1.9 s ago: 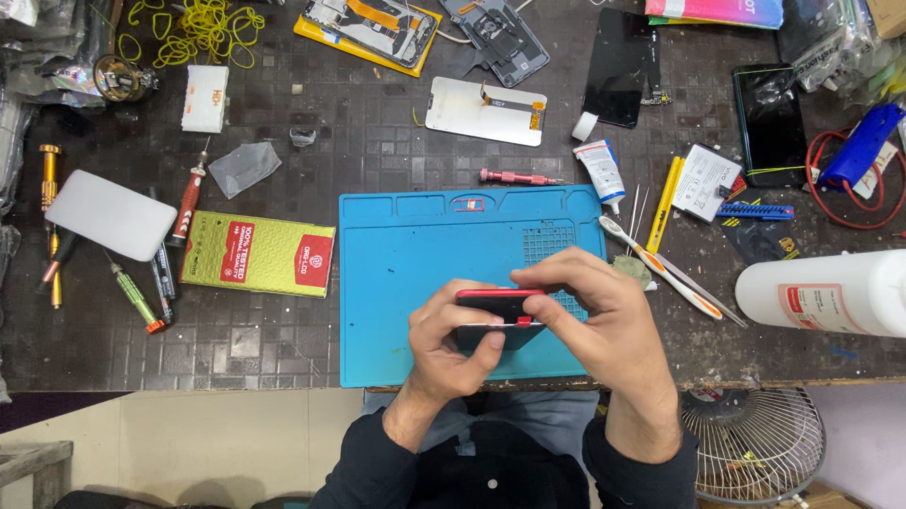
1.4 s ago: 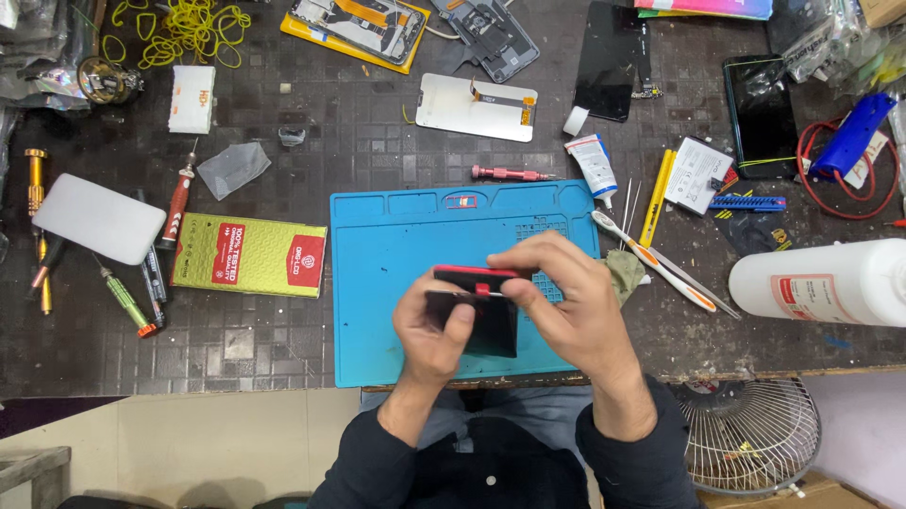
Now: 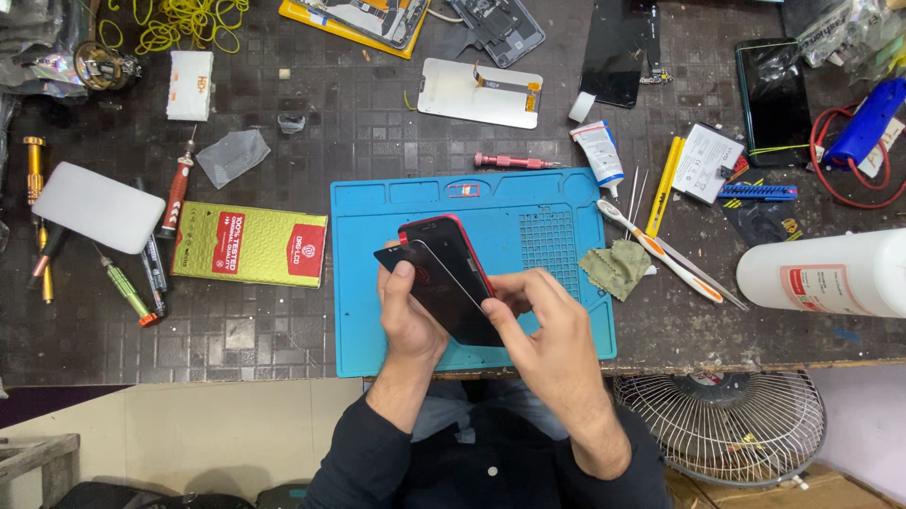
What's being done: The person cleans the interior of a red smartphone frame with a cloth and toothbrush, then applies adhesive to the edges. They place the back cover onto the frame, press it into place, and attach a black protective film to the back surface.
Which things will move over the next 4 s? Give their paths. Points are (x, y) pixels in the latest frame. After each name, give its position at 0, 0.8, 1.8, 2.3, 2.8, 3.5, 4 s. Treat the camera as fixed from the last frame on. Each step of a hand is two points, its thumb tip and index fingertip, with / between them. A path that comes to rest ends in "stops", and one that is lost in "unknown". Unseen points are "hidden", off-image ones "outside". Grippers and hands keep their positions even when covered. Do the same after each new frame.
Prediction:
red smartphone frame: (453, 262) (460, 261) (469, 265) (507, 265) (526, 260) (563, 262) (506, 269)
black replacement LCD screen: (440, 294) (445, 297) (457, 287) (533, 296) (549, 294) (596, 278) (524, 286)
left hand: (406, 267)/(419, 244) (413, 263)/(427, 237) (439, 259)/(442, 237) (432, 280)/(480, 264) (504, 296)/(497, 276) (471, 305)/(505, 303) (534, 271)/(529, 236)
right hand: (489, 304)/(495, 285) (502, 314)/(488, 259) (503, 304)/(497, 259) (538, 301)/(528, 269) (557, 304)/(541, 285) (608, 273)/(586, 275) (543, 300)/(527, 263)

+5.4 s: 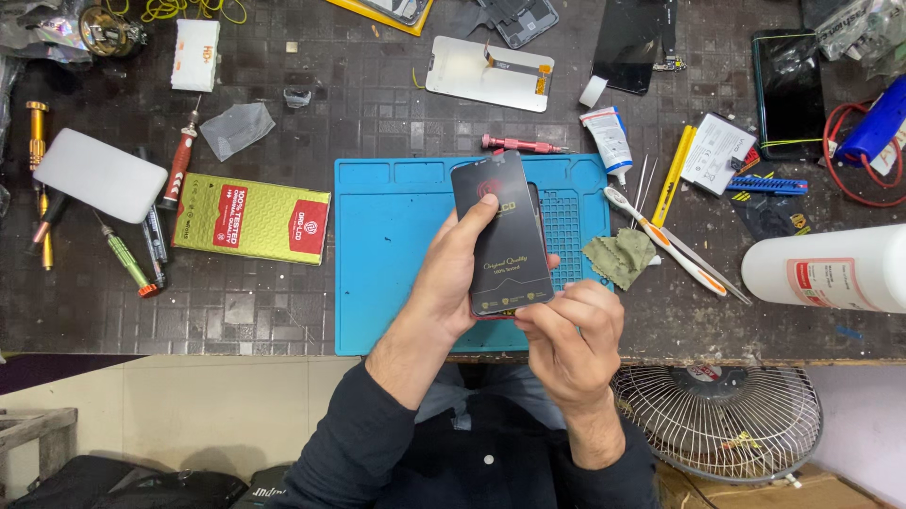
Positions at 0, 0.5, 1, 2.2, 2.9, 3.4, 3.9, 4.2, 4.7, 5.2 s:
red smartphone frame: (510, 247) (510, 246) (505, 242) (497, 282) (498, 279) (496, 284) (499, 319) (497, 323) (491, 295) (501, 304)
black replacement LCD screen: (503, 235) (503, 232) (498, 232) (498, 286) (496, 282) (493, 289) (496, 326) (494, 330) (484, 306) (492, 311)
left hand: (490, 194)/(516, 200) (488, 193)/(516, 203) (486, 195)/(502, 189) (478, 257)/(480, 217) (473, 248)/(492, 223) (459, 256)/(482, 232) (460, 309)/(457, 284) (453, 307)/(452, 281) (457, 295)/(464, 264) (468, 291)/(469, 258)
right hand: (512, 309)/(525, 308) (493, 323)/(508, 313) (501, 321)/(522, 316) (529, 283)/(535, 271) (528, 280)/(535, 277) (519, 309)/(534, 292) (526, 340)/(545, 334) (512, 347)/(536, 337) (514, 333)/(521, 307) (521, 330)/(532, 301)

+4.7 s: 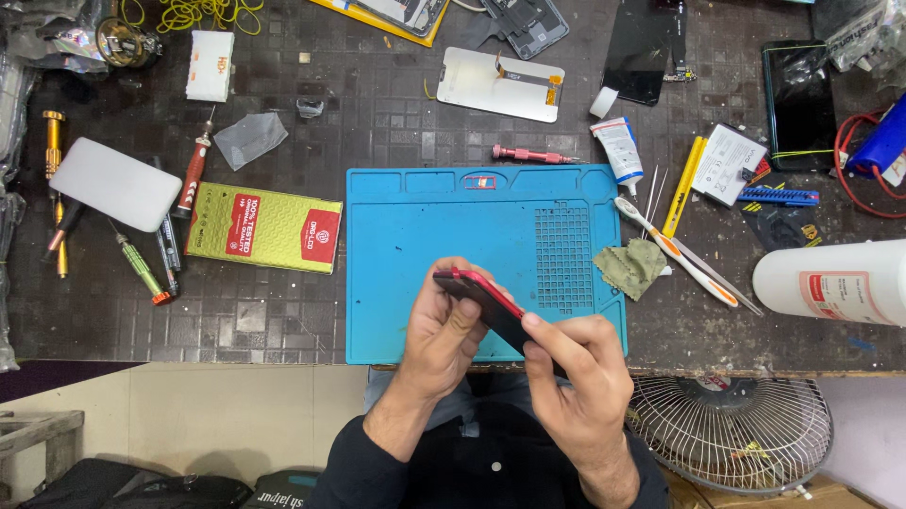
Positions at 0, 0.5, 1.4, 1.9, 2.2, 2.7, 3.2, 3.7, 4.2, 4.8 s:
red smartphone frame: (503, 304) (512, 312) (516, 316) (517, 315) (513, 313) (524, 294) (518, 287) (513, 284) (497, 285) (488, 290)
black replacement LCD screen: (495, 314) (503, 319) (505, 323) (507, 320) (503, 317) (532, 297) (518, 303) (513, 296) (497, 292) (488, 293)
left hand: (469, 303)/(475, 272) (480, 299)/(480, 266) (482, 304)/(483, 272) (481, 302)/(483, 271) (486, 299)/(488, 268) (522, 318)/(527, 279) (515, 305)/(513, 279) (506, 295)/(503, 270) (492, 283)/(490, 261) (490, 339)/(482, 257)
right hand: (525, 341)/(534, 316) (532, 338)/(544, 310) (535, 338)/(549, 316) (535, 335)/(551, 315) (538, 333)/(554, 310) (558, 311)/(609, 266) (557, 301)/(576, 271) (548, 302)/(558, 274) (551, 287)/(555, 255) (531, 274)/(543, 234)

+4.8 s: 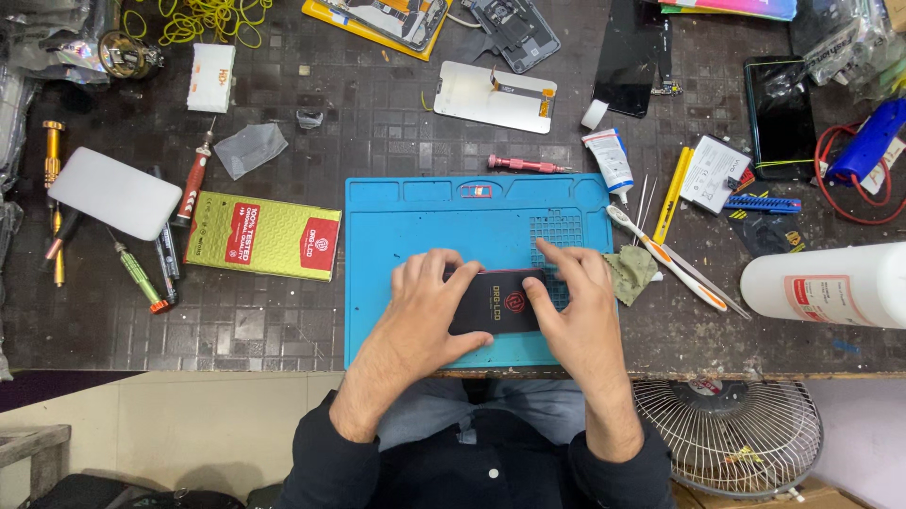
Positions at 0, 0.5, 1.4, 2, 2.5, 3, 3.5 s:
red SIM tray: (477, 191) (470, 191) (459, 269) (458, 276) (466, 274) (468, 277) (478, 280)
small white SIM card: (480, 191) (480, 191) (480, 191) hidden hidden hidden (514, 274)
left hand: (486, 347)/(478, 267) (487, 350)/(474, 266) (441, 259)/(453, 252) (452, 286)/(455, 261) (455, 284)/(462, 269) (457, 283)/(464, 268) (469, 285)/(470, 266)
right hand: (526, 283)/(537, 244) (480, 197)/(481, 182) (484, 256)/(488, 248) (471, 192)/(479, 189) (478, 191)/(486, 185) (488, 201)/(491, 191) (520, 277)/(521, 265)

